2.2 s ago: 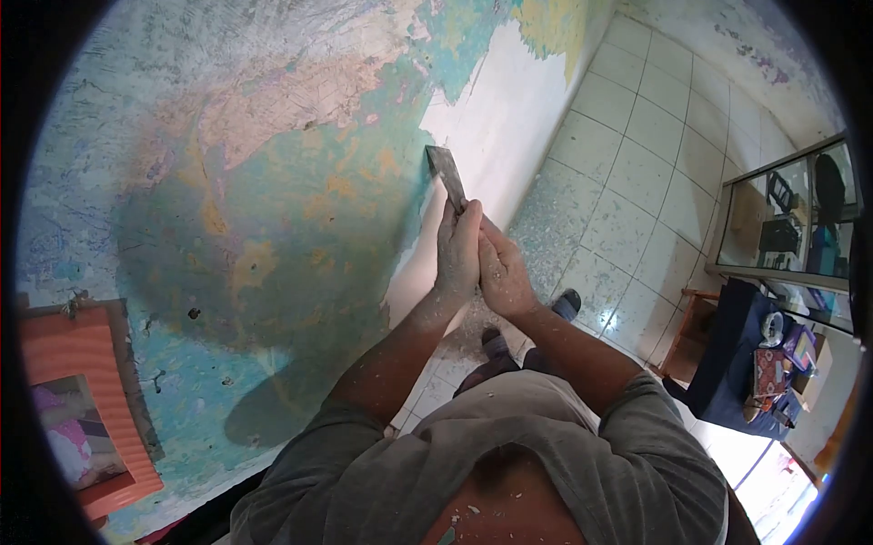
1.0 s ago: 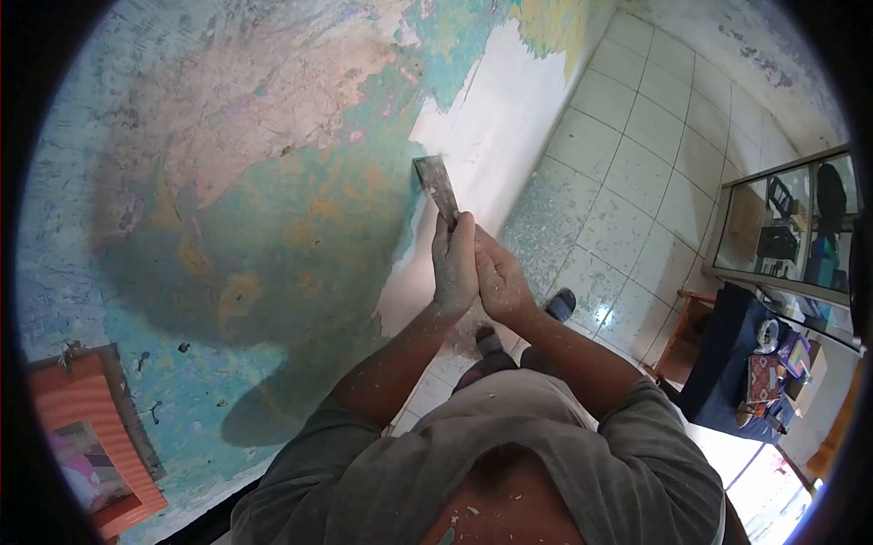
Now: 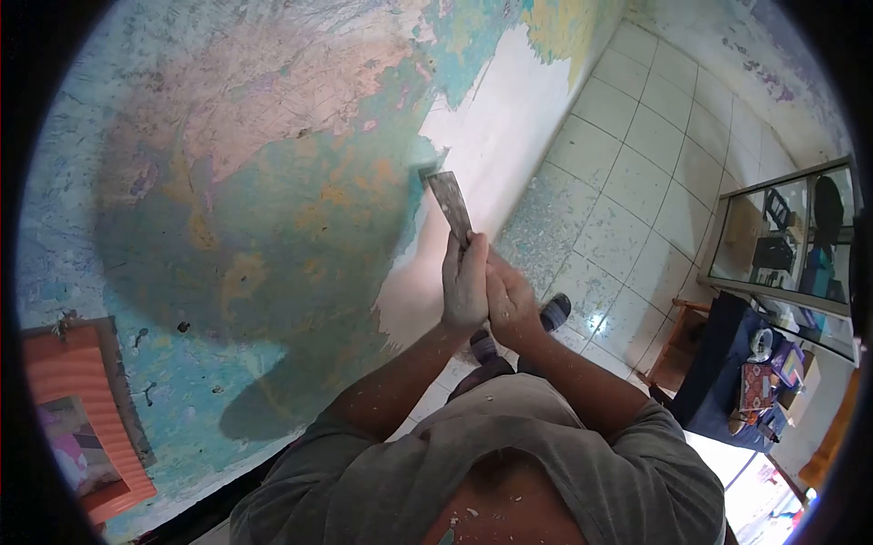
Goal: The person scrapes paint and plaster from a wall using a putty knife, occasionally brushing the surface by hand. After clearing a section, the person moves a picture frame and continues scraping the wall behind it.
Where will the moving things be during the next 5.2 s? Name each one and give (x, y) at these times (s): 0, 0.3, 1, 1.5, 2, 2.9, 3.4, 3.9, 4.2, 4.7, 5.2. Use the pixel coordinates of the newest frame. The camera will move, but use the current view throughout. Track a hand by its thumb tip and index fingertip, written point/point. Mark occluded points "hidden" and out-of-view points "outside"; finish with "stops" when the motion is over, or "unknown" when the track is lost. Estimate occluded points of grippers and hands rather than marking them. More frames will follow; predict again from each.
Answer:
metal putty knife: (457, 218) (454, 202) (461, 199) (477, 148) (444, 187) (467, 193) (471, 202) (448, 176) (473, 186) (452, 160) (463, 223)
left hand: (473, 217)/(482, 213) (476, 217)/(483, 210) (480, 214)/(480, 199) (498, 170)/(489, 149) (465, 209)/(465, 196) (492, 211)/(474, 178) (485, 192)/(472, 170) (475, 185)/(459, 154) (496, 181)/(478, 150) (481, 164)/(466, 137) (481, 231)/(472, 204)
right hand: (487, 247)/(472, 220) (487, 248)/(472, 224) (494, 246)/(479, 218) (512, 208)/(494, 179) (477, 246)/(459, 216) (506, 249)/(484, 215) (507, 250)/(488, 214) (490, 218)/(468, 188) (508, 234)/(491, 199) (494, 207)/(480, 174) (495, 275)/(481, 240)

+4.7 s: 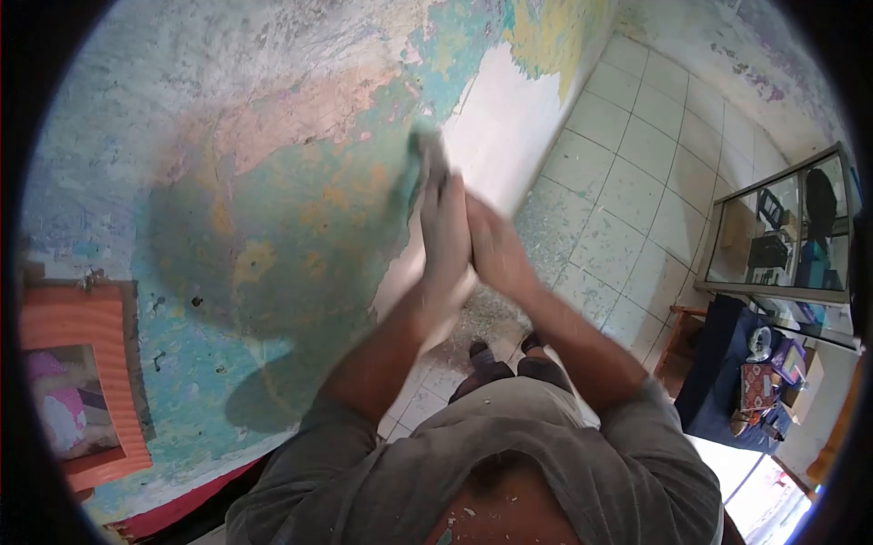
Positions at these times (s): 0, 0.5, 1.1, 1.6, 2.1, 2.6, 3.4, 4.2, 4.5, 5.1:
metal putty knife: (438, 168) (451, 226) (447, 166) (460, 141) (444, 186) (455, 198) (447, 169) (464, 247) (430, 251) (414, 270)
left hand: (463, 170)/(451, 148) (467, 232)/(459, 209) (465, 173)/(451, 147) (471, 163)/(463, 139) (462, 206)/(464, 187) (474, 185)/(462, 166) (471, 174)/(458, 152) (483, 257)/(465, 228) (451, 266)/(465, 272) (432, 285)/(438, 278)
right hand: (475, 207)/(464, 180) (480, 271)/(468, 242) (479, 211)/(464, 193) (477, 196)/(466, 179) (470, 238)/(457, 217) (485, 228)/(472, 207) (480, 203)/(465, 189) (479, 286)/(470, 267) (447, 298)/(441, 271) (432, 316)/(419, 296)

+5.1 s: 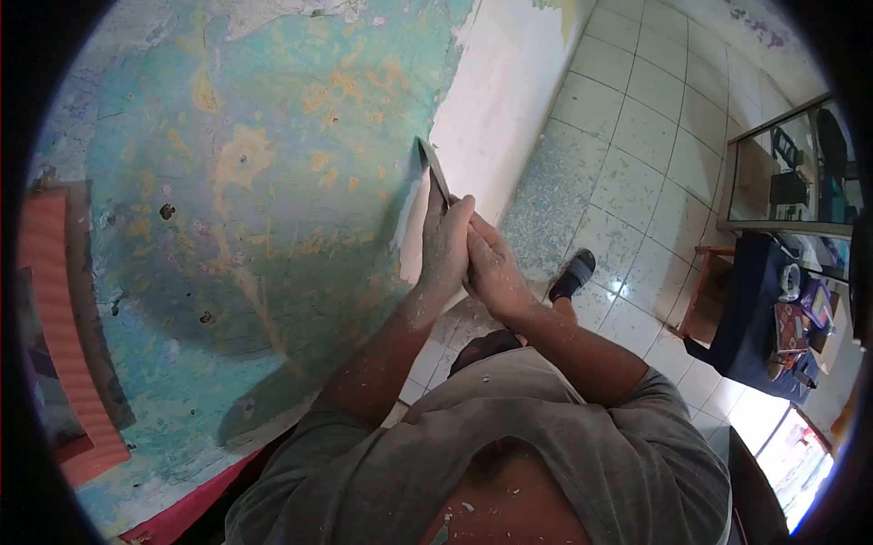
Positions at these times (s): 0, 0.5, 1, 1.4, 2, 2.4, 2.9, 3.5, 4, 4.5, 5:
metal putty knife: (442, 185) (453, 206) (450, 154) (452, 145) (457, 141) (461, 176) (411, 270) (408, 309) (397, 304) (407, 302) (399, 280)
left hand: (466, 198)/(470, 194) (471, 204)/(455, 181) (473, 169)/(457, 149) (472, 156)/(464, 142) (476, 135)/(468, 126) (458, 172)/(498, 185) (403, 279)/(436, 264) (402, 329)/(434, 305) (416, 321)/(406, 287) (422, 309)/(413, 272) (417, 300)/(413, 270)
right hand: (469, 235)/(450, 217) (481, 238)/(465, 217) (479, 209)/(460, 206) (476, 197)/(460, 190) (490, 170)/(477, 141) (476, 215)/(468, 192) (425, 326)/(414, 277) (424, 341)/(420, 308) (419, 350)/(414, 326) (426, 340)/(423, 310) (426, 333)/(419, 303)

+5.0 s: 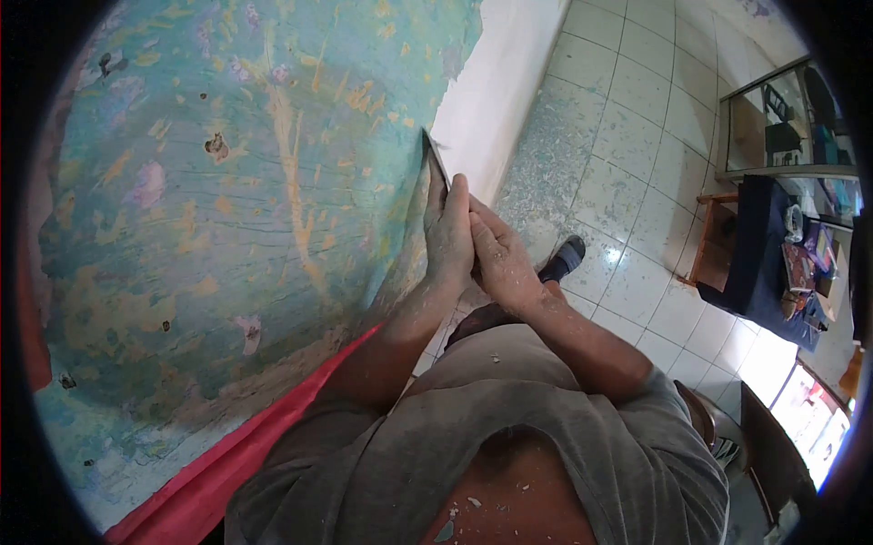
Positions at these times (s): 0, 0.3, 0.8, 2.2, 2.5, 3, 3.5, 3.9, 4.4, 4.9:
metal putty knife: (443, 172) (442, 173) (458, 151) (444, 183) (454, 178) (453, 155) (451, 166) (457, 148) (462, 159) (468, 116)
left hand: (469, 186)/(454, 166) (462, 169)/(470, 162) (473, 156)/(458, 133) (458, 190)/(470, 178) (463, 163)/(463, 149) (473, 168)/(472, 156) (470, 160)/(467, 149) (476, 153)/(478, 149) (481, 153)/(477, 139) (482, 132)/(486, 128)
right hand: (480, 228)/(464, 202) (477, 218)/(466, 194) (489, 201)/(474, 189) (478, 221)/(463, 198) (485, 210)/(467, 190) (492, 204)/(471, 188) (493, 198)/(475, 183) (491, 188)/(475, 180) (499, 185)/(480, 171) (502, 163)/(485, 150)

